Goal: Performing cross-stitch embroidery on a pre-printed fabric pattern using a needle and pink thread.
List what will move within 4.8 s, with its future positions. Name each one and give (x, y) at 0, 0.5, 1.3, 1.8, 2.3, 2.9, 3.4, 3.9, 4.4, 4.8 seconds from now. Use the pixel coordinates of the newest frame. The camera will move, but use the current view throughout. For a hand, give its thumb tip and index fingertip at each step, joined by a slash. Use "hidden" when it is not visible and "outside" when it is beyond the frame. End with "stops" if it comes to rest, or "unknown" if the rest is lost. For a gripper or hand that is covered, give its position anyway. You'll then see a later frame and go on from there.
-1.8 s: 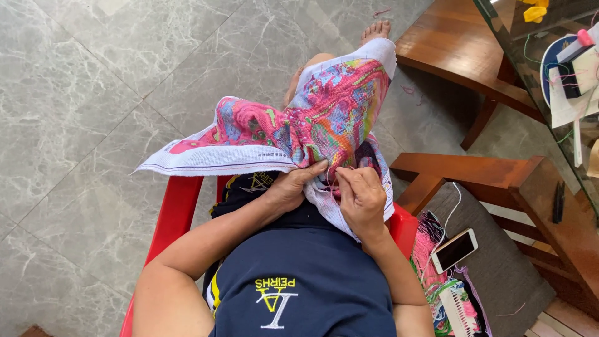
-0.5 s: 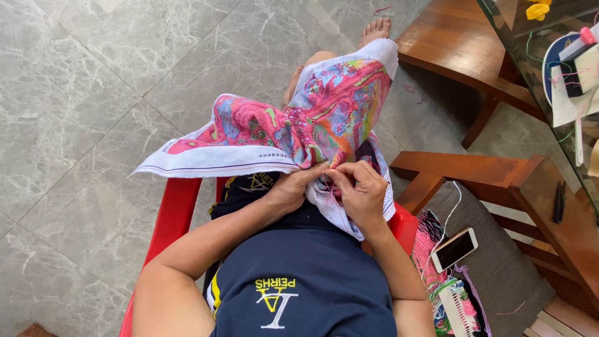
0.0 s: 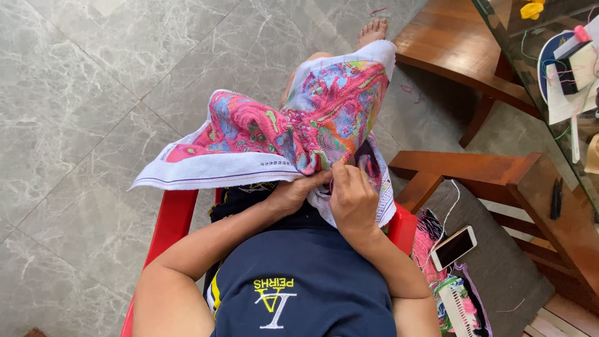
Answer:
needle with pink thread: (332, 168) (379, 265) (333, 174) (333, 172) (331, 173) (330, 173) (331, 173) (334, 174) (329, 163) (388, 118)
left hand: (334, 172)/(326, 153) (330, 160)/(325, 146) (329, 166)/(326, 150) (329, 166)/(325, 150) (332, 165)/(327, 148) (330, 165)/(326, 148) (332, 167)/(327, 148) (332, 167)/(328, 149) (333, 167)/(329, 150) (325, 164)/(327, 154)
right hand: (335, 169)/(336, 164) (425, 288)/(418, 292) (342, 173)/(338, 169) (343, 171)/(337, 169) (338, 170)/(333, 170) (334, 168)/(333, 169) (335, 169)/(333, 171) (341, 169)/(338, 168) (333, 158)/(334, 156) (464, 95)/(462, 100)

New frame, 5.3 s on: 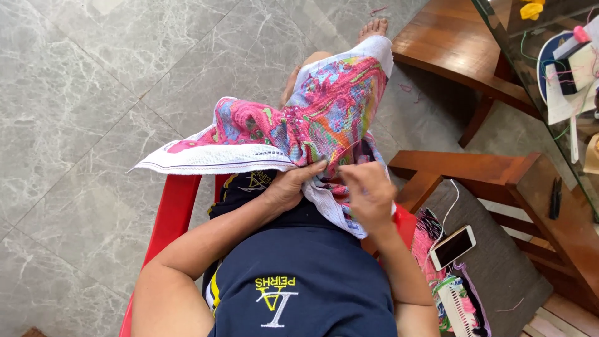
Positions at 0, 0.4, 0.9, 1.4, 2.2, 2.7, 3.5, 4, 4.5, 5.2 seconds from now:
left hand: (330, 165)/(323, 146) (330, 163)/(324, 145) (332, 163)/(324, 146) (336, 163)/(326, 145) (335, 171)/(329, 158) (335, 170)/(329, 153) (334, 168)/(326, 146) stops
right hand: (343, 172)/(340, 169) (338, 170)/(336, 166) (335, 169)/(336, 170) (332, 166)/(334, 169) (335, 168)/(339, 169) (338, 167)/(346, 167) (332, 175)/(338, 170) stops

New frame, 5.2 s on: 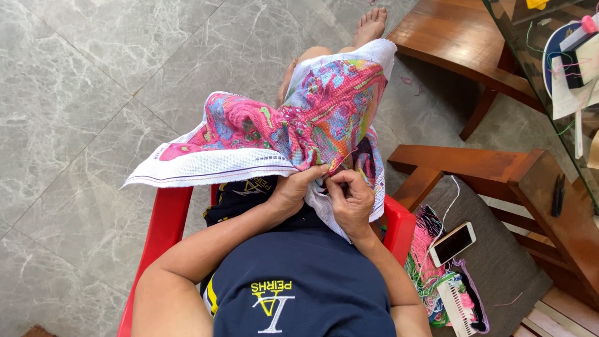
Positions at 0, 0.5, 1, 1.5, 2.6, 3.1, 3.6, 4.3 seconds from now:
needle with pink thread: (329, 172) (330, 168) (363, 137) (356, 156) (335, 167) (331, 171) (332, 170) (328, 176)
right hand: (327, 177)/(332, 181) (334, 169)/(333, 163) (428, 101)/(427, 104) (379, 154)/(371, 156) (339, 174)/(335, 173) (333, 174)/(332, 173) (333, 173)/(334, 173) (322, 191)/(318, 192)

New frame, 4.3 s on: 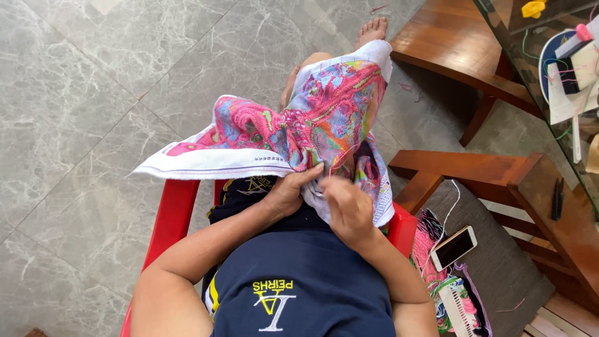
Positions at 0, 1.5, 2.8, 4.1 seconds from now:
needle with pink thread: (330, 174) (334, 173) (333, 165) (359, 155)
right hand: (324, 189)/(320, 190) (338, 176)/(335, 175) (332, 166)/(340, 159) (385, 141)/(379, 146)

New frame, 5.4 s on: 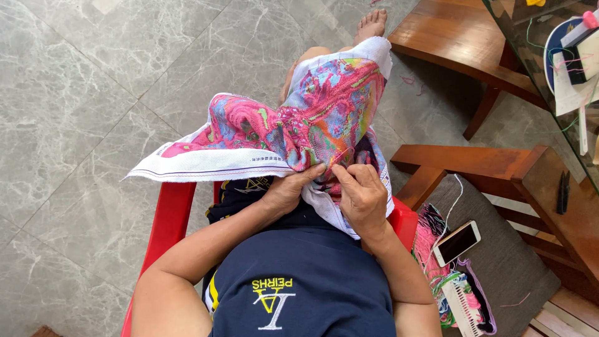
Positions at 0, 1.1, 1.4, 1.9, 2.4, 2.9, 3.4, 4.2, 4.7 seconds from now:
colorful cross-stitch fabric: (298, 130) (300, 129) (299, 131) (299, 131) (300, 128) (300, 130) (300, 115) (301, 128) (301, 128)
needle with pink thread: (333, 163) (331, 166) (330, 165) (331, 165) (324, 243) (331, 191) (339, 156) (336, 167) (336, 167)
left hand: (327, 166)/(321, 146) (330, 170)/(326, 157) (330, 171)/(326, 155) (331, 172)/(325, 152) (321, 161)/(324, 155) (329, 160)/(326, 146) (331, 143)/(324, 126) (333, 161)/(326, 142) (333, 161)/(327, 142)
right hand: (344, 173)/(333, 168) (333, 171)/(330, 169) (331, 170)/(330, 165) (332, 166)/(333, 164) (344, 323)/(326, 328) (342, 202)/(336, 202) (349, 148)/(347, 151) (340, 167)/(338, 163) (341, 169)/(337, 165)

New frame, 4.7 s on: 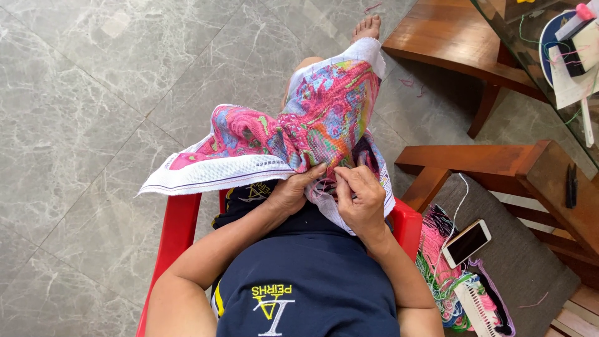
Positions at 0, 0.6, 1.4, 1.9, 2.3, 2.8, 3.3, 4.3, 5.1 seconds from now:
right hand: (338, 173)/(334, 170) (339, 174)/(333, 171) (340, 173)/(334, 170) (340, 173)/(334, 170) (341, 172)/(337, 168) (342, 171)/(340, 167) (339, 169)/(339, 167) (334, 173)/(341, 159) (340, 165)/(337, 165)

